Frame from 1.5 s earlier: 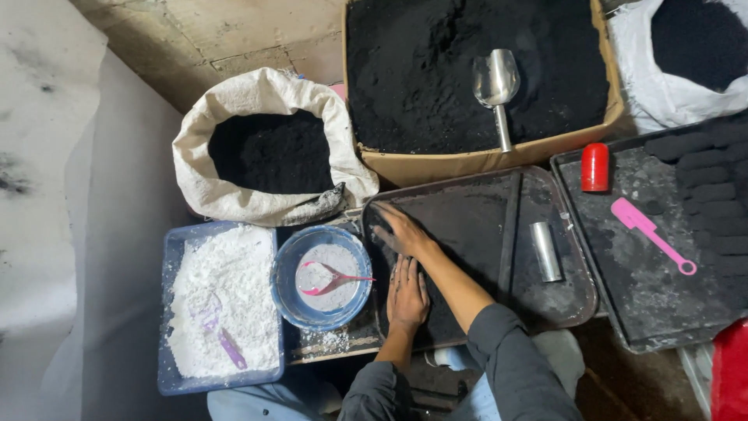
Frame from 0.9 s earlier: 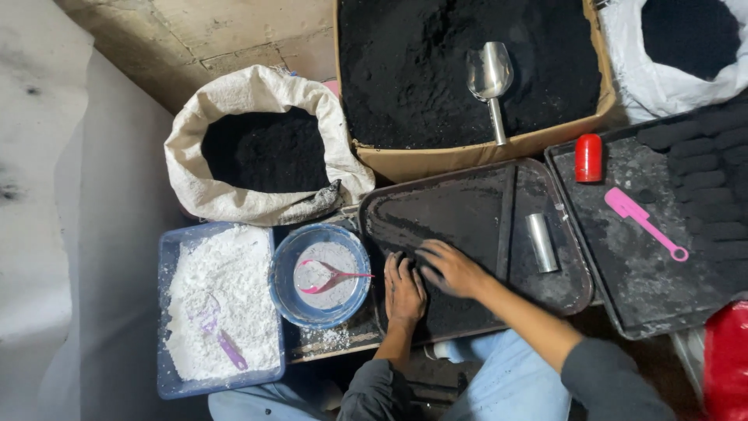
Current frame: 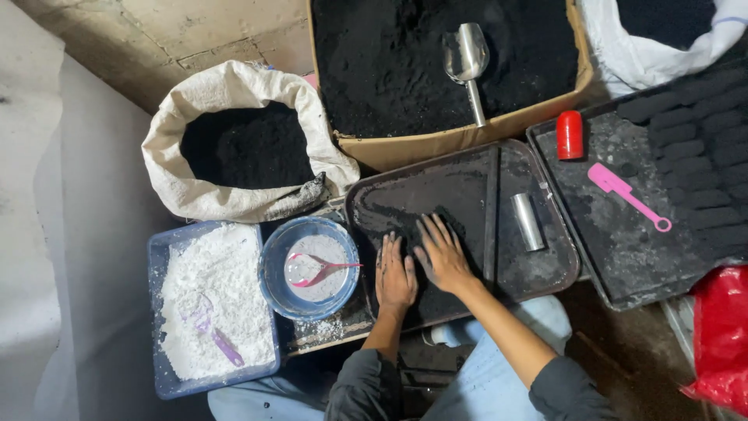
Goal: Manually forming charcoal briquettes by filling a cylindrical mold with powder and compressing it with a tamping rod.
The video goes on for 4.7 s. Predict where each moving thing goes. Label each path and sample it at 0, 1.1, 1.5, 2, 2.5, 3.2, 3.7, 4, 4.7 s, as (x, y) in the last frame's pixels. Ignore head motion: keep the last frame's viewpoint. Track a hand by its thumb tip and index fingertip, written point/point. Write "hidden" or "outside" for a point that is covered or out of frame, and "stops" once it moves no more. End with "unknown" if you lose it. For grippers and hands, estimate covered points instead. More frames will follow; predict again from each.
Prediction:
left hand: (406, 254)/(399, 235) (394, 258)/(383, 236) (418, 297)/(382, 268) (459, 295)/(395, 252) (421, 254)/(385, 225) (440, 287)/(395, 271) (420, 281)/(383, 272) (425, 268)/(405, 252) (445, 315)/(389, 305)
right hand: (418, 249)/(417, 225) (415, 242)/(411, 244) (433, 250)/(438, 212) (453, 234)/(457, 215) (453, 236)/(454, 222) stops

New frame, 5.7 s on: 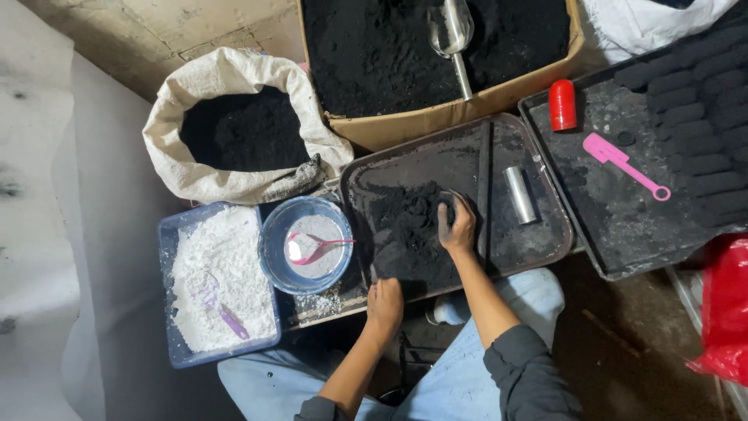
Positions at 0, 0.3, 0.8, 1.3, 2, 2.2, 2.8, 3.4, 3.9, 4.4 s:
left hand: (393, 290)/(395, 293) (405, 274)/(399, 275) (422, 284)/(385, 260) (428, 270)/(391, 240) (396, 286)/(389, 257) (392, 284)/(388, 254) (394, 280)/(385, 257) (391, 266)/(392, 256) (381, 274)/(376, 246) (399, 252)/(394, 224)
right hand: (445, 202)/(443, 192) (446, 204)/(444, 194) (446, 203)/(444, 194) (446, 202)/(443, 194) (422, 228)/(437, 198) (403, 294)/(431, 232) (399, 276)/(431, 230) (404, 263)/(425, 235) (394, 247)/(386, 246) (394, 237)/(404, 201)

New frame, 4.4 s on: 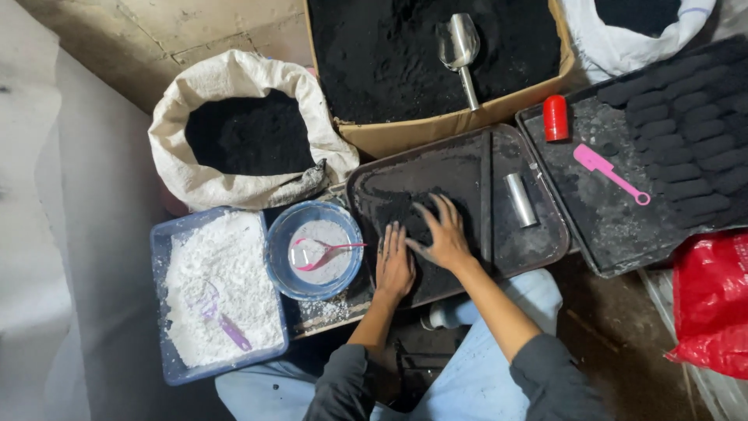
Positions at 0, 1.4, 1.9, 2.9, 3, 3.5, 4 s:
right hand: (408, 240)/(418, 204) (392, 218)/(390, 195) (401, 223)/(399, 198) (415, 202)/(431, 202) (408, 197)/(415, 196) (366, 180)/(371, 177) (398, 219)/(396, 211)

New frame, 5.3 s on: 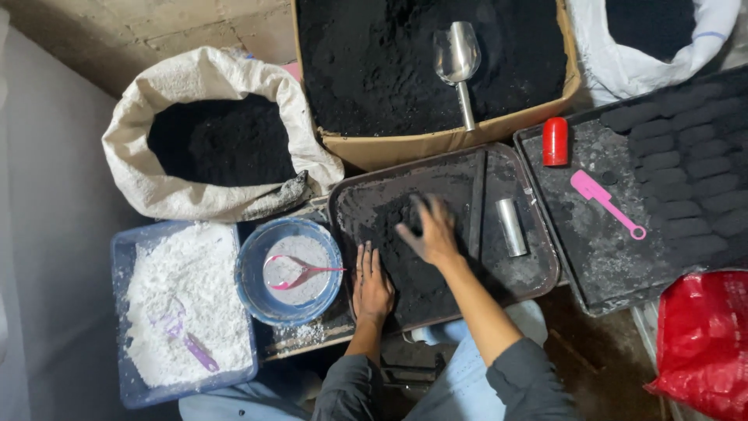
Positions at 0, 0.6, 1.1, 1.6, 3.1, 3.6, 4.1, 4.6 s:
left hand: (382, 273)/(377, 249) (387, 274)/(378, 250) (398, 276)/(388, 246) (394, 281)/(394, 249) (403, 245)/(399, 223) (406, 226)/(420, 209) (369, 272)/(376, 247) (371, 282)/(376, 261)
right hand: (399, 230)/(412, 199) (387, 256)/(389, 241) (370, 276)/(394, 231) (381, 263)/(399, 219) (412, 244)/(418, 224) (420, 230)/(423, 220) (385, 322)/(376, 287) (414, 238)/(406, 224)

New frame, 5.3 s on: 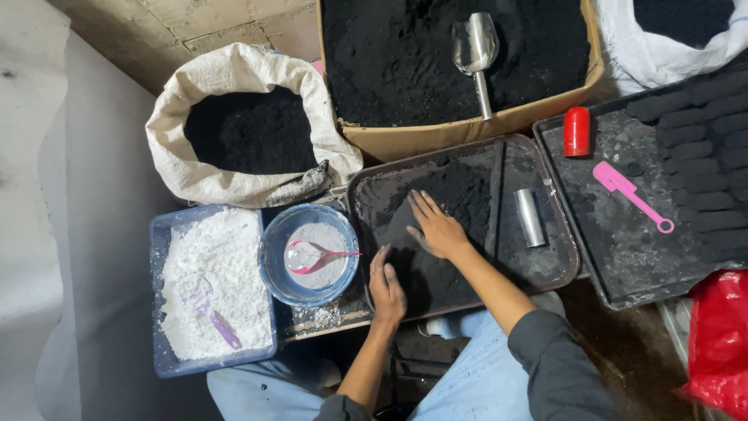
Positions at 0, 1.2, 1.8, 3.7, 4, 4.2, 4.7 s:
silver metal cylindrical mold: (529, 218) (464, 230) (445, 237) (411, 234) stops
left hand: (386, 265)/(387, 248) (471, 245)/(448, 205) (418, 245)/(389, 230) (425, 233)/(420, 227) (420, 233)/(423, 228) (424, 232)/(422, 230) (424, 227)/(421, 233)
right hand: (408, 229)/(409, 203) (473, 242)/(481, 216) (443, 238)/(457, 229) (425, 206)/(416, 220) (412, 218)/(403, 223) (430, 216)/(423, 216) (416, 202)/(430, 176)

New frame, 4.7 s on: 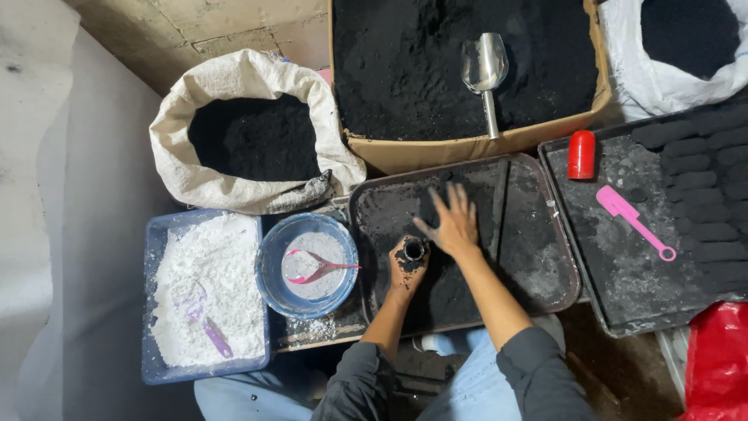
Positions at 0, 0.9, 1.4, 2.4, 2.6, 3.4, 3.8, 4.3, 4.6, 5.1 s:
long dark tamping rod: (497, 234) (497, 234) (497, 234) (497, 234) (497, 234) (497, 234) (497, 234) (495, 240) (499, 244) (568, 223)
right hand: (418, 217)/(433, 191) (438, 214)/(432, 229) (447, 225)/(452, 217) (463, 221)/(452, 240) (457, 211)/(451, 230) (411, 249)/(413, 239) (464, 239)/(475, 232) (492, 243)/(501, 244) (495, 236)/(498, 239) (539, 208)/(530, 235)

